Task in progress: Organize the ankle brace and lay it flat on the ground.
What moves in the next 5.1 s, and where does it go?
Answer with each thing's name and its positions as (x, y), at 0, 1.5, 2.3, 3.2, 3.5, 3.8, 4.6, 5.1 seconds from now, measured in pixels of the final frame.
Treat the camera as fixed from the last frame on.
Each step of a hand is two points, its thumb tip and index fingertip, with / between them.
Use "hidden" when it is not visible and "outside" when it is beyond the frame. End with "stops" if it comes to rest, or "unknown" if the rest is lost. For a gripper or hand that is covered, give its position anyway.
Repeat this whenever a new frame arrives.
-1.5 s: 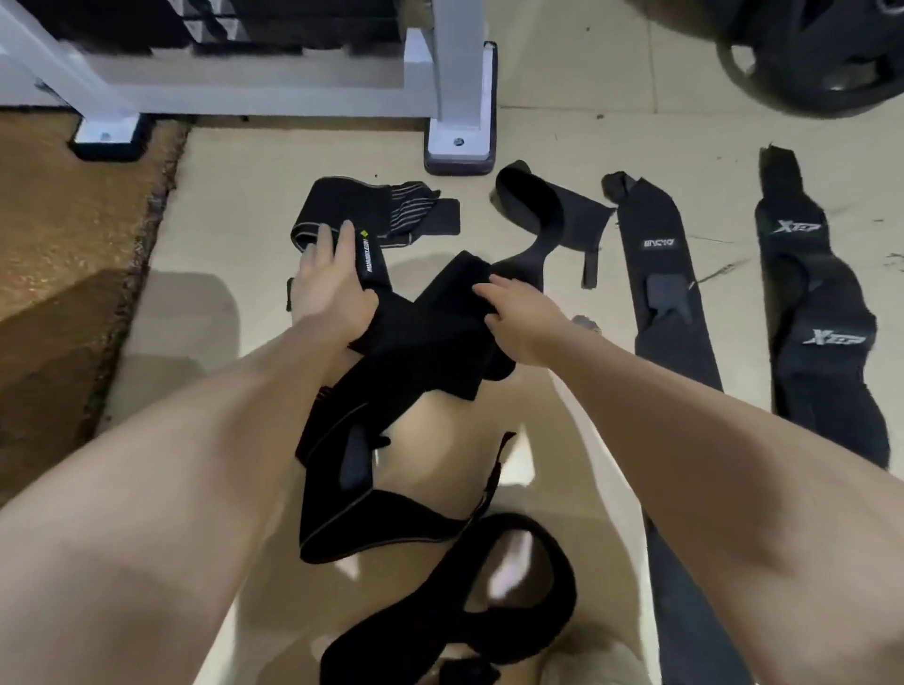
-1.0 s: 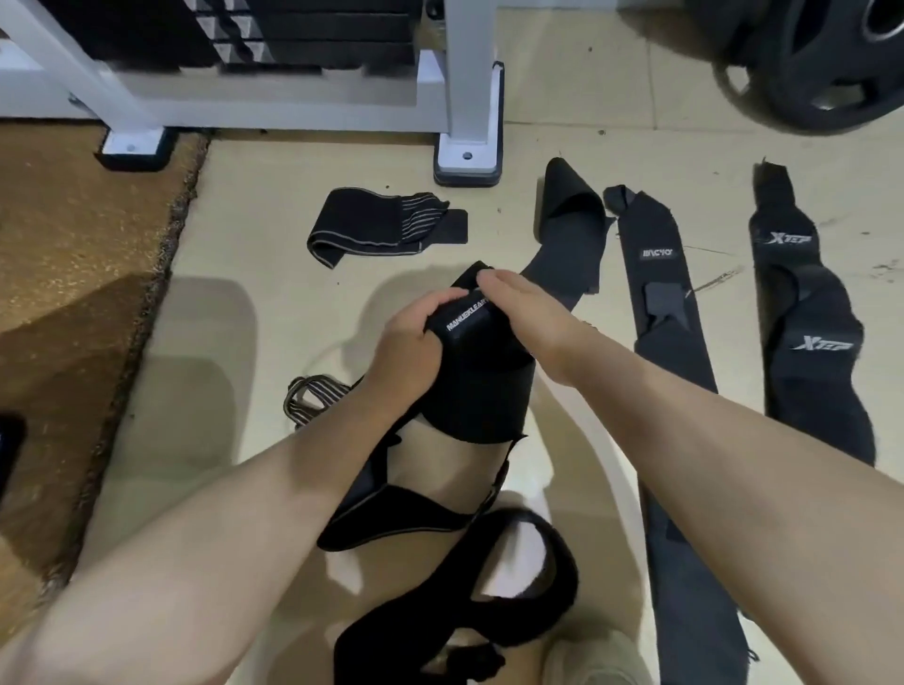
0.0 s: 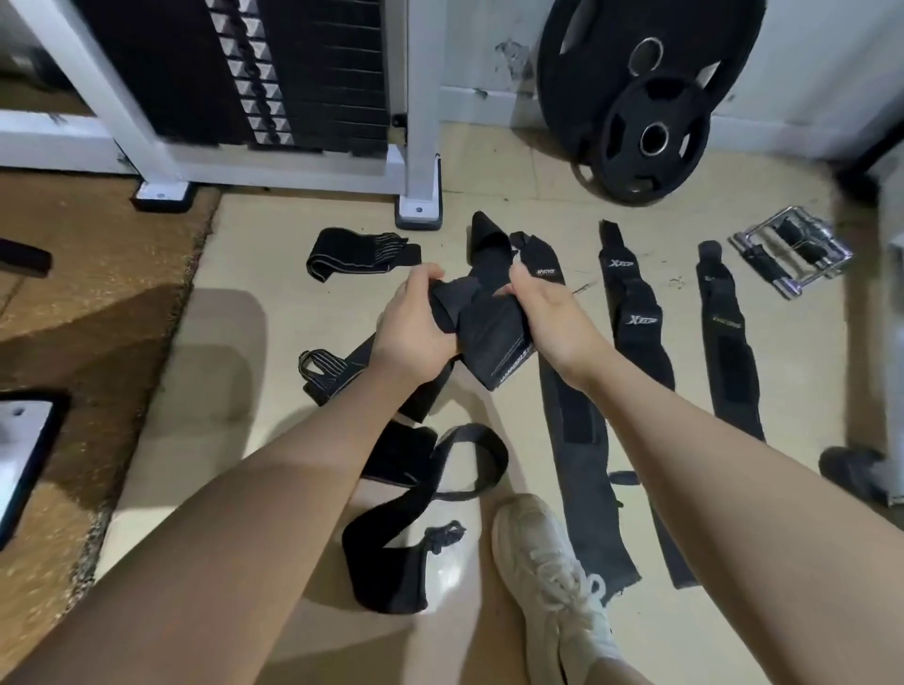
black wrap with yellow logo: (487, 332) (591, 353) (595, 417) (550, 455) (521, 459) (560, 479) (560, 524) (560, 524)
black KEERSI wrap: (410, 506) (410, 506) (410, 506) (410, 506) (410, 506) (422, 480) (452, 410) (496, 335)
left hand: (466, 329)/(442, 275) (585, 434)/(539, 363) (558, 471)/(564, 411) (571, 414)/(558, 426) (515, 390)/(521, 392) (432, 457)/(419, 436) (464, 404)/(470, 386) (419, 293)/(480, 260)
right hand: (507, 266)/(488, 308) (598, 314)/(568, 305) (576, 364)/(583, 381) (574, 345)/(560, 351) (518, 385)/(503, 383) (569, 408)/(546, 376) (489, 409)/(484, 362) (630, 257)/(597, 356)

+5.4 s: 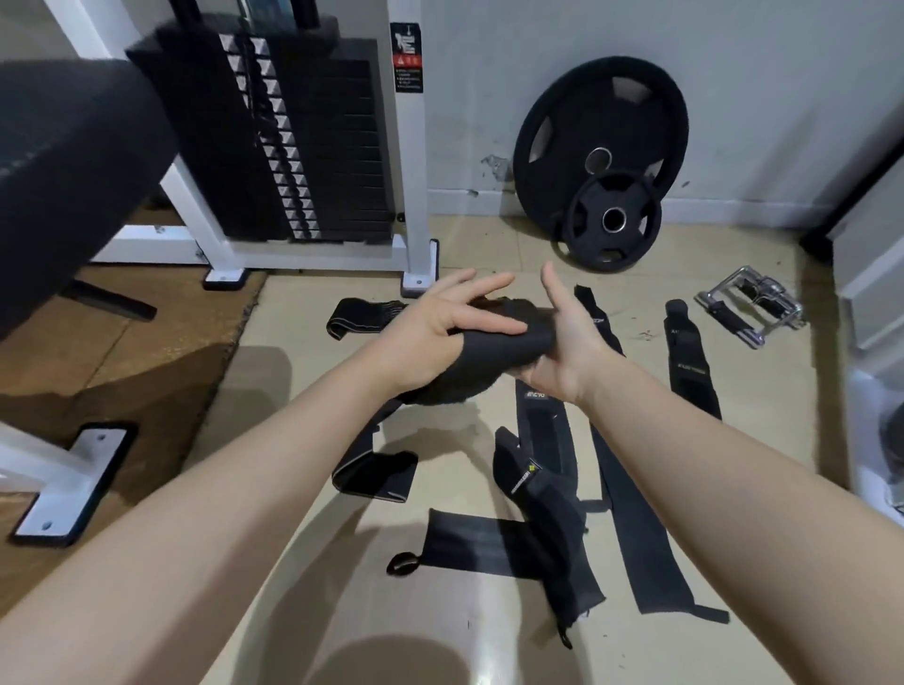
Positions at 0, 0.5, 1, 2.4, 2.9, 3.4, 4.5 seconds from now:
black KEERSI wrap: (480, 353) (465, 352) (445, 352) (402, 409) (434, 477) (380, 542) (371, 391)
black ankle brace with white trim: (364, 469) (364, 469) (364, 469) (364, 469) (364, 469) (395, 485) (417, 409)
left hand: (461, 336)/(529, 320) (408, 257)/(462, 283) (460, 312)/(473, 287) unknown
right hand: (534, 270)/(480, 302) (476, 361)/(455, 339) (467, 288)/(454, 277) (492, 408)/(474, 406) (485, 454)/(475, 458) (402, 463)/(415, 458) (441, 362)/(420, 348)

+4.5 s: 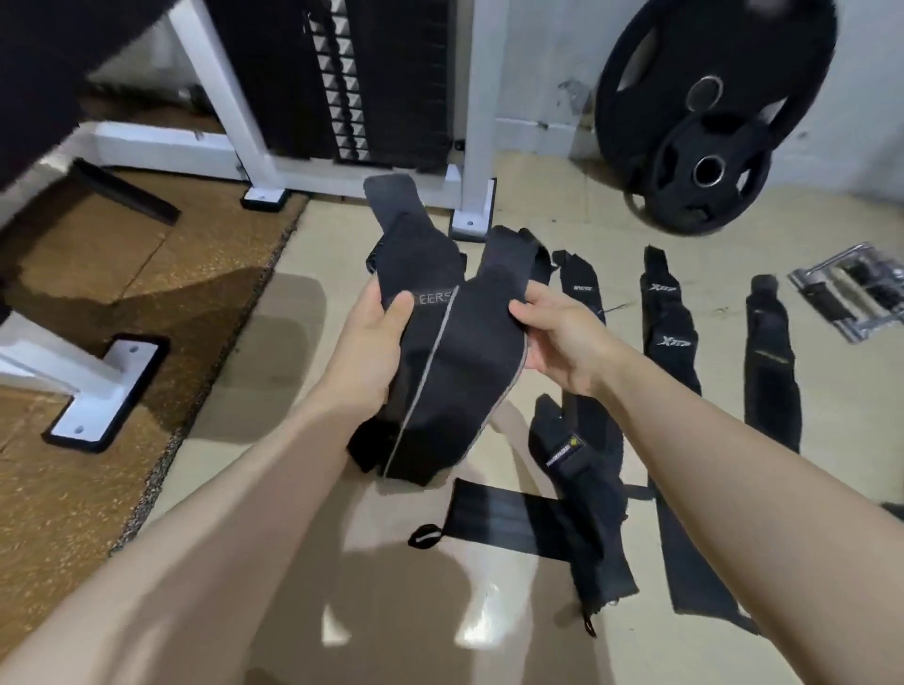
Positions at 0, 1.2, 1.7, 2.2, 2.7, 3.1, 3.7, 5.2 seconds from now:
black KEERSI wrap: (414, 332) (455, 321) (424, 344) (388, 399) (396, 433) stops
black ankle brace with white trim: (473, 360) (601, 411) (573, 334) (531, 343) (506, 327) (496, 325) (511, 292) (643, 433)
black ankle brace with white trim: (408, 248) (408, 248) (408, 248) (408, 248) (408, 248) (404, 241) (479, 218) (544, 346)
left hand: (409, 292)/(428, 264) (438, 230)/(459, 204) (417, 279)/(423, 264) (369, 337)/(346, 326) (437, 273)/(438, 271) (418, 270)/(428, 268) (470, 188)/(464, 166) (529, 378)/(540, 381)
right hand: (502, 307)/(479, 287) (601, 243)/(590, 249) (581, 277)/(574, 277) (543, 305)/(531, 299) (513, 264)/(510, 255) (496, 264)/(493, 257) (544, 251)/(540, 252) (664, 216)/(676, 274)

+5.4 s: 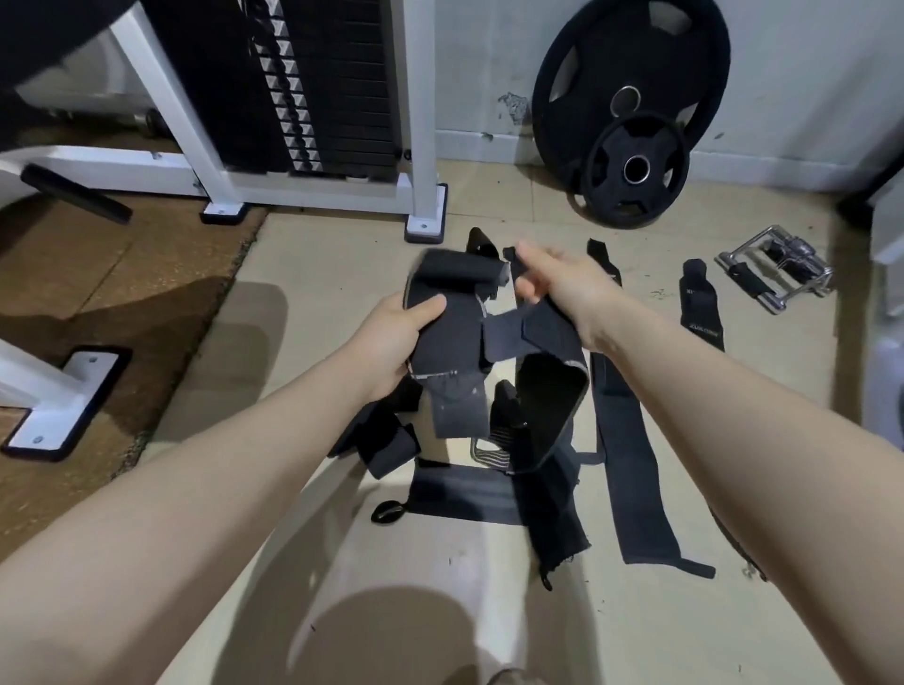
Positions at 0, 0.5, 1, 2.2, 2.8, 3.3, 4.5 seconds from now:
black ankle brace with white trim: (548, 381) (544, 405) (528, 401) (480, 351) (458, 354) (448, 380) (452, 374)
black ankle brace with white trim: (449, 325) (439, 291) (458, 334) (434, 303) (419, 281) (401, 294) (410, 312)
left hand: (444, 298)/(456, 298) (454, 312)/(464, 288) (444, 320)/(479, 276) (438, 282)/(450, 287) (433, 293)/(457, 287) (392, 274)/(415, 267) (438, 313)/(449, 300)
right hand: (517, 240)/(517, 267) (472, 313)/(477, 318) (473, 300)/(481, 292) (484, 310)/(484, 309) (481, 281)/(469, 275) (462, 320)/(451, 324) (463, 286)/(473, 267)

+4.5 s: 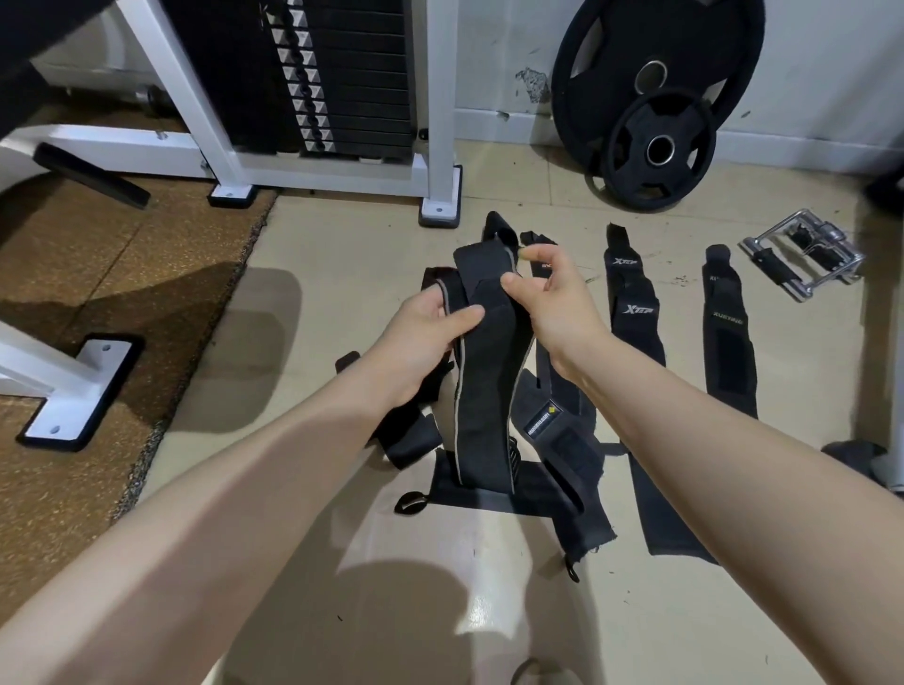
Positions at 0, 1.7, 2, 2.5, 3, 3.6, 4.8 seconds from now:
black ankle brace with white trim: (487, 367) (468, 363) (491, 361) (487, 373) (506, 396) (524, 407) (560, 370)
black ankle brace with white trim: (451, 304) (433, 393) (455, 465) (461, 407) (428, 489) (426, 481) (423, 348)
left hand: (474, 304)/(485, 290) (445, 284)/(479, 319) (493, 353)/(495, 324) (464, 332)/(498, 355) (485, 402)/(480, 411) (465, 374)/(469, 386) (414, 273)/(430, 265)
right hand: (500, 275)/(510, 255) (506, 232)/(498, 235) (508, 227)/(500, 230) (547, 223)/(529, 237) (495, 262)/(483, 280) (505, 270)/(510, 279) (521, 268)/(511, 264)

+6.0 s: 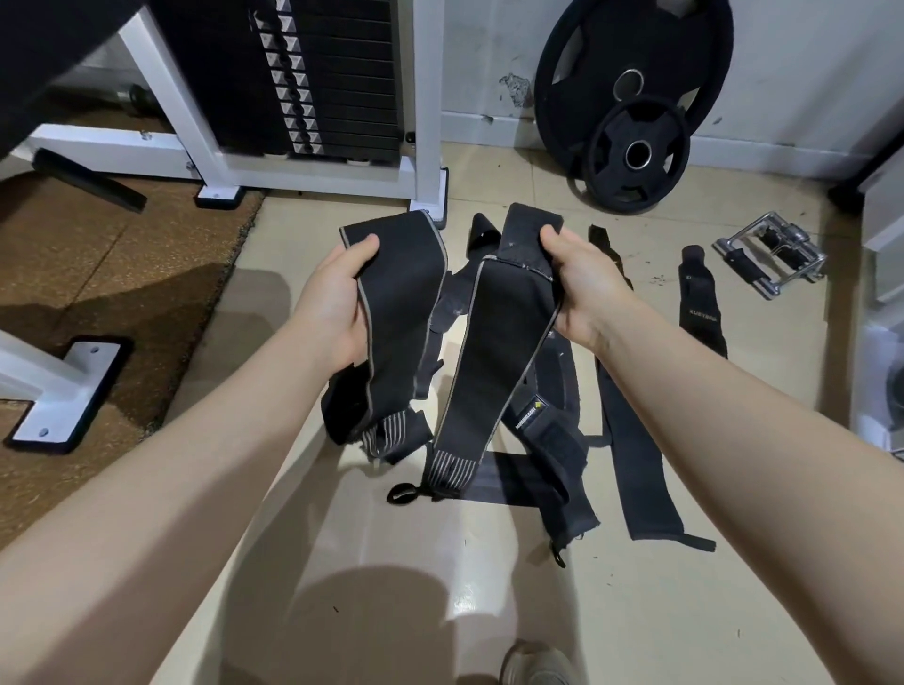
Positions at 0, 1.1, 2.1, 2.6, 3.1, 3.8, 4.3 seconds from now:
black ankle brace with white trim: (497, 346) (470, 358) (462, 363) (462, 360) (450, 363) (462, 360) (445, 363)
black ankle brace with white trim: (398, 311) (418, 322) (406, 243) (424, 208) (418, 216) (419, 226) (403, 220)
left hand: (381, 240)/(390, 239) (428, 261)/(416, 247) (383, 217)/(412, 215) (405, 196)/(431, 204) (389, 197)/(424, 199) (389, 192)/(429, 200) (365, 188)/(418, 195)
right hand: (539, 230)/(516, 225) (477, 282)/(471, 285) (425, 263)/(417, 241) (405, 269)/(425, 243) (411, 260)/(422, 257) (429, 259)/(444, 273) (437, 252)/(440, 262)

